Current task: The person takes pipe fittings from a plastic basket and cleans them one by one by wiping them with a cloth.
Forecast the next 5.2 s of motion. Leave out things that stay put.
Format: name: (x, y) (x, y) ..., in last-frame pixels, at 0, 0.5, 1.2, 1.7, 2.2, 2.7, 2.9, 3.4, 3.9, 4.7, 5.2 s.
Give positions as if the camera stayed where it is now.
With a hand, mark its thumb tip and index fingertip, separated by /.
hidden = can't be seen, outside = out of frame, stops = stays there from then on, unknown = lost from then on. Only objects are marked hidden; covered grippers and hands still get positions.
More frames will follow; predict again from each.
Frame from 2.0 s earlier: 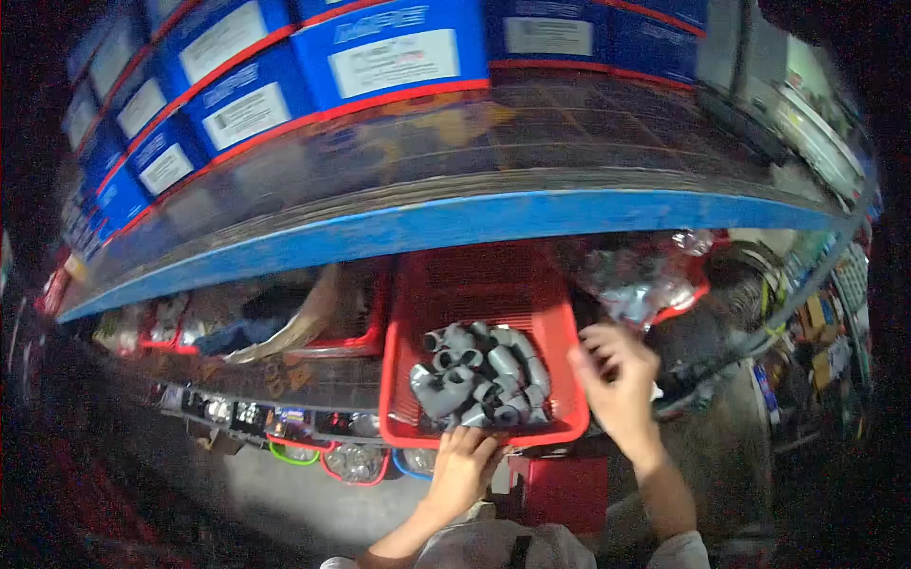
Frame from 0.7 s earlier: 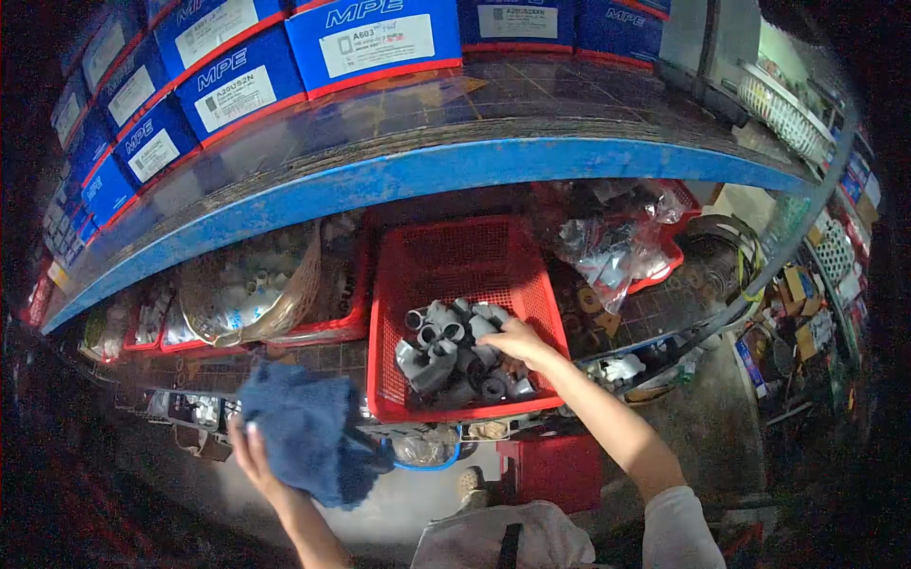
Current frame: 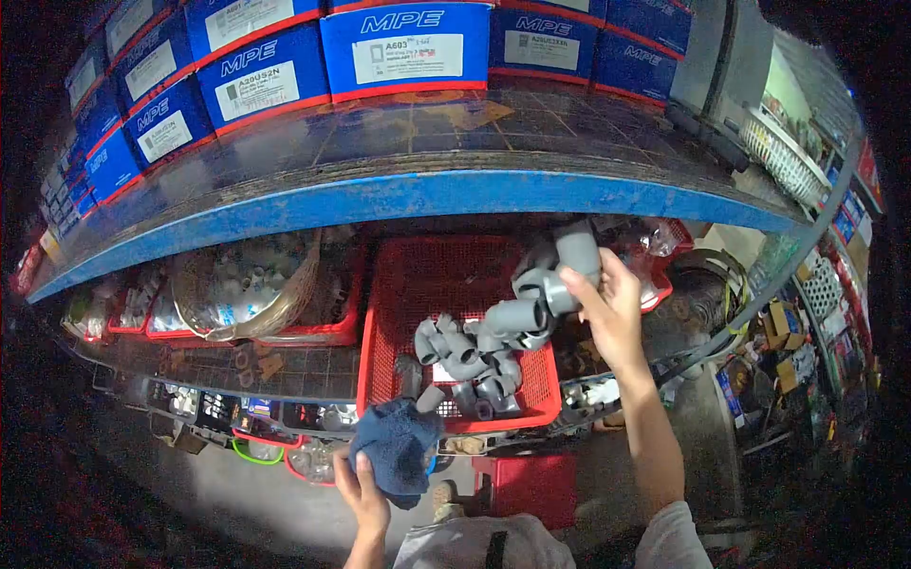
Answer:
blue cloth: (396, 447) (481, 431) (491, 406) (516, 441) (411, 367) (58, 428) hidden hidden hidden (657, 341) (590, 363)
bunch of grey pipe fittings: (524, 310) (545, 367) (551, 381) (517, 378) (425, 353) (266, 349) (203, 379) (145, 385) (231, 358) (655, 334) (607, 335)
left hand: (359, 457)/(362, 452) (437, 445)/(432, 425) (509, 394)/(477, 369) (491, 413)/(482, 400) (310, 273)/(382, 251) (41, 250)/(70, 168) (92, 346)/(87, 270) (148, 414)/(132, 364) (263, 341)/(246, 298) (654, 343)/(645, 317) (580, 330)/(567, 310)
right hand: (568, 273)/(571, 267) (612, 393)/(593, 382) (565, 452)/(582, 420) (542, 474)/(548, 442) (527, 416)/(546, 372) (414, 436)/(418, 375) (403, 407)/(412, 368) (467, 374)/(481, 336) (412, 498)/(404, 404) (675, 353)/(695, 335) (661, 327)/(662, 302)

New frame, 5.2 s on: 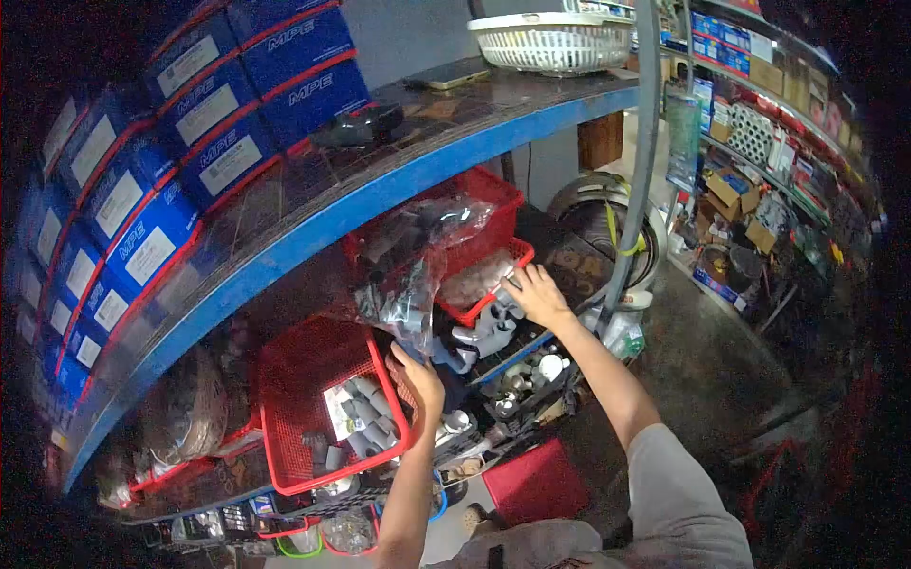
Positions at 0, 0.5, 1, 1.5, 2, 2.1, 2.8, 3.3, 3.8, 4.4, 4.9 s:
blue cloth: (438, 378) (457, 359) (456, 359) (459, 362) (458, 362) (458, 360) (430, 479) (403, 488) (439, 465) (398, 449) (354, 531)
bunch of grey pipe fittings: (487, 330) (517, 310) stops
grey elbow pipe fitting: (364, 410) (364, 410) (364, 410) (364, 410) (364, 410) (364, 410) (364, 410) (364, 410) (361, 410) (378, 471) (400, 482)
left hand: (420, 352)/(394, 341) (477, 369)/(454, 348) (475, 370)/(452, 346) (475, 370)/(453, 347) (476, 369)/(452, 346) (476, 368)/(453, 347) (397, 488)/(407, 473) (308, 495)/(306, 474) (344, 415)/(341, 412) (353, 485)/(334, 457) (371, 495)/(351, 457)
right hand: (524, 300)/(504, 277) (523, 319)/(551, 280) (557, 294)/(544, 261) (569, 297)/(563, 266) (569, 306)/(571, 271) (572, 312)/(573, 279) (495, 372)/(503, 335) (423, 477)/(416, 463) (472, 463)/(489, 461) (423, 454)/(401, 433) (403, 476)/(391, 472)

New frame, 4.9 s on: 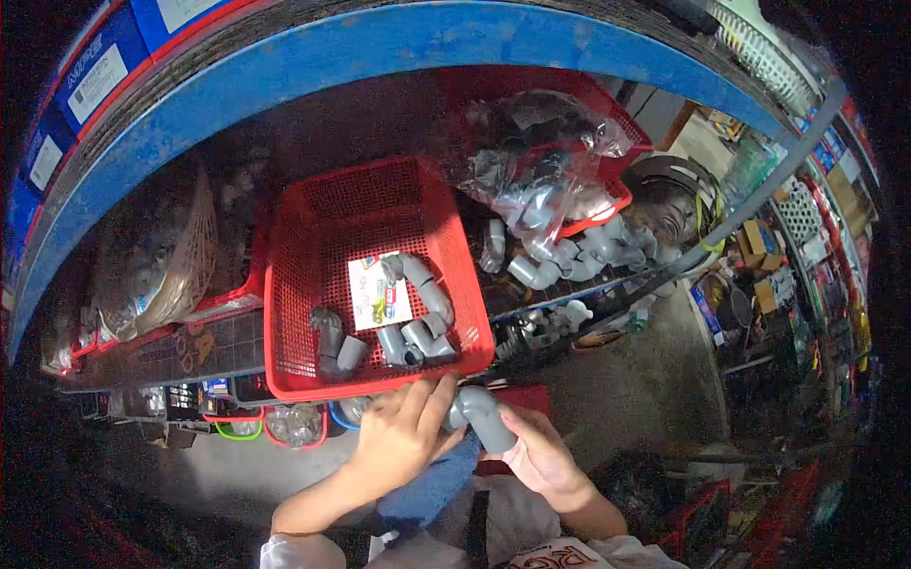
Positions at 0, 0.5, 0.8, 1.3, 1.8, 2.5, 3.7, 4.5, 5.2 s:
blue cloth: (430, 486) (436, 402) (436, 402) (436, 402) (436, 402) hidden (454, 417) (539, 442) (450, 439)
grey elbow pipe fitting: (478, 414) (462, 417) (482, 426) (523, 449) (533, 477) hidden (539, 449) (538, 439) (460, 473)
left hand: (452, 432)/(449, 378) (448, 437)/(439, 392) (467, 437)/(460, 402) (462, 448)/(457, 431) (433, 432)/(432, 432) (449, 406)/(447, 404) (455, 411)/(455, 405) (523, 466)/(518, 444) (426, 455)/(414, 440)
right hand: (507, 412)/(483, 403) (539, 397)/(519, 389) (510, 406)/(497, 396) (522, 447)/(514, 442) (535, 471)/(534, 469) (521, 447)/(521, 449) (550, 443)/(546, 442) (521, 442)/(516, 431) (466, 479)/(463, 460)

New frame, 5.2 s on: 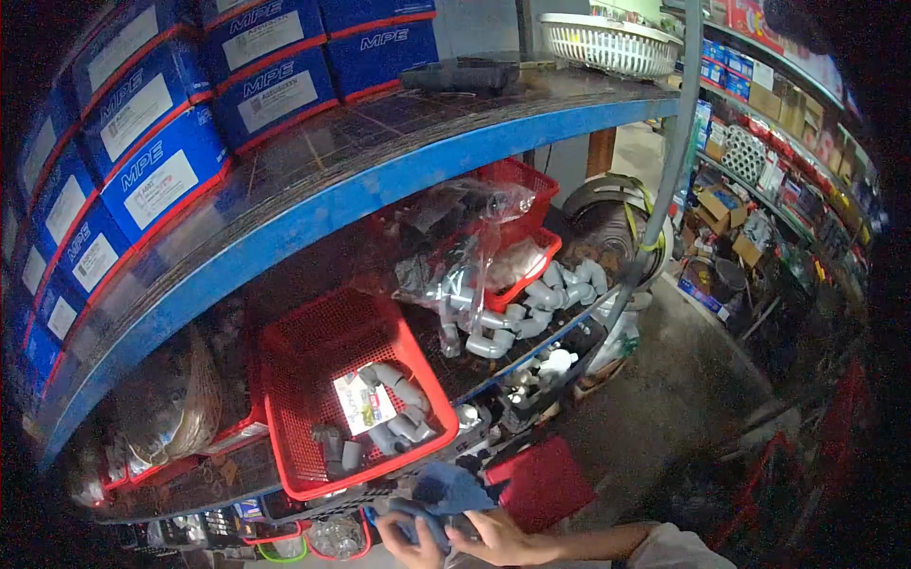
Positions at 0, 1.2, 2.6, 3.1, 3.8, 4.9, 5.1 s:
blue cloth: (440, 501) (449, 536) (438, 524) (419, 501) (438, 515) (473, 538) (448, 555)
grey elbow pipe fitting: (458, 528) (466, 526) (458, 505) (466, 459) (485, 494) (494, 551) (478, 540)
left hand: (425, 520)/(412, 508) (441, 540)/(445, 509) (423, 517)/(431, 493) (397, 504)/(401, 480) (437, 535)/(434, 497) (454, 557)/(467, 533) (454, 550)/(466, 530)
right hand: (456, 529)/(455, 515) (472, 543)/(477, 539) (461, 532)/(463, 519) (476, 475)/(464, 473) (479, 517)/(466, 517) outside/(482, 547) (491, 557)/(481, 521)

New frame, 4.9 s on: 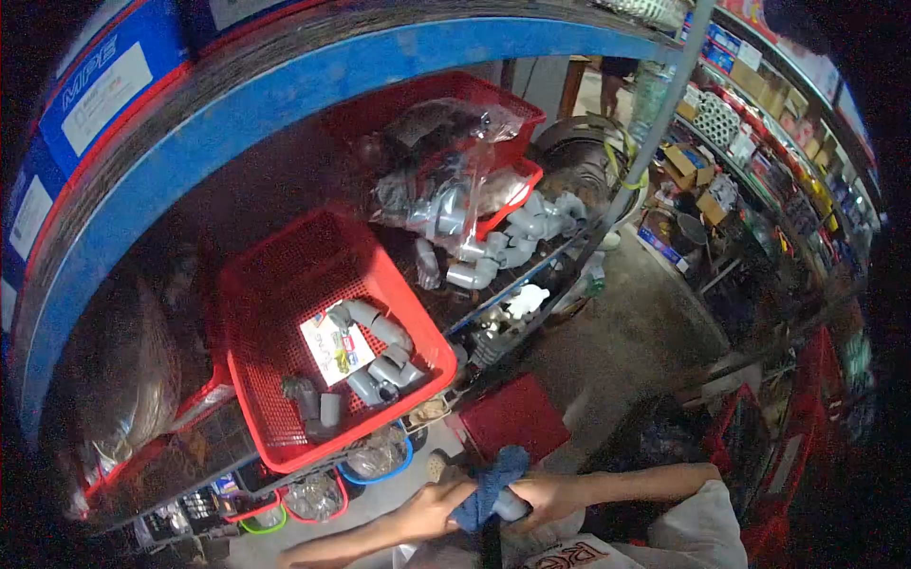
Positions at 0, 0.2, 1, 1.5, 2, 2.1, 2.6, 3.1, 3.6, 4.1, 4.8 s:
blue cloth: (487, 491) (462, 514) (460, 469) (469, 495) (468, 491) (455, 499) (454, 503) (465, 511) (476, 518) hidden hidden
grey elbow pipe fitting: (508, 502) (493, 493) (495, 457) (510, 477) (501, 475) (493, 482) (519, 457) (512, 463) (505, 470) hidden hidden
left hand: (467, 514)/(478, 486) (466, 507)/(474, 482) (466, 482)/(459, 463) (481, 502)/(473, 482) (467, 493)/(462, 478) (443, 488)/(439, 464) outside/(199, 501) (376, 553)/(333, 473) (371, 535)/(323, 459) (393, 521)/(338, 438) (319, 522)/(327, 380)
right hand: (509, 533)/(493, 499) (511, 510)/(493, 471) (492, 495)/(474, 457) (504, 507)/(493, 471) (491, 503)/(490, 460) (492, 494)/(497, 451) (528, 491)/(502, 455) (524, 498)/(506, 465) (513, 490)/(498, 454) (476, 523)/(450, 510) (508, 508)/(501, 492)

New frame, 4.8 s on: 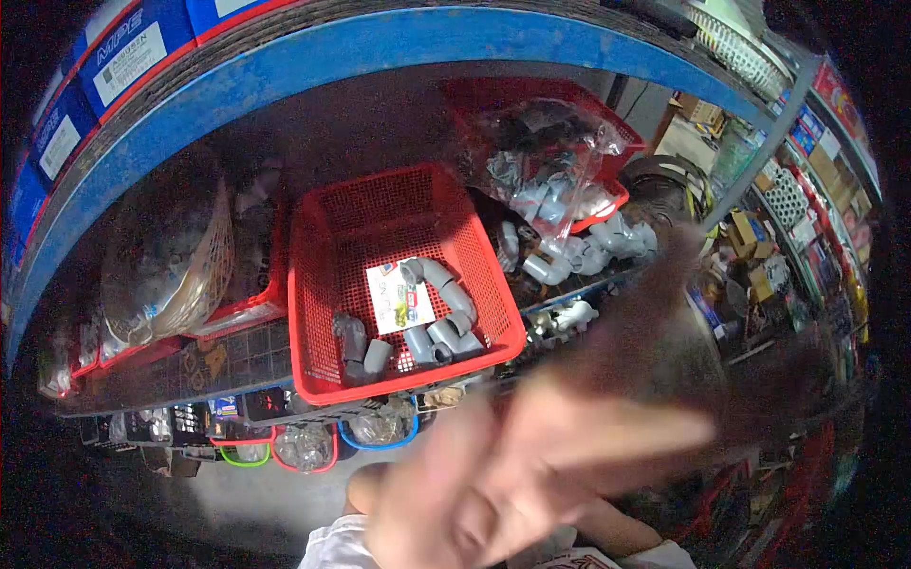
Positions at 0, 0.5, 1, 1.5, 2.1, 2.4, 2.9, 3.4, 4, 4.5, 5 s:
blue cloth: hidden (529, 418) (433, 316) (649, 406) (525, 397) (503, 392) (461, 375) (498, 400) (583, 399) (573, 426) (549, 396)
grey elbow pipe fitting: hidden (638, 401) hidden hidden (542, 422) (546, 412) (608, 386) (595, 396) (614, 397) (599, 421) (608, 428)
left hand: (469, 421)/(482, 286) (487, 452)/(460, 410) (375, 385)/(327, 346) (581, 396)/(585, 339) (545, 420)/(527, 369) (491, 364)/(492, 355) (447, 390)/(429, 342) (452, 424)/(425, 382) (583, 444)/(577, 424) (565, 465)/(568, 414) (543, 445)/(571, 431)
right hand: (531, 496)/(530, 478) (640, 447)/(614, 391) (664, 432)/(626, 392) (643, 400)/(589, 387) (537, 403)/(534, 372) (549, 418)/(560, 384) (621, 373)/(605, 405) (600, 387)/(565, 417) (603, 414)/(586, 414) (585, 439)/(577, 444) (615, 412)/(603, 437)

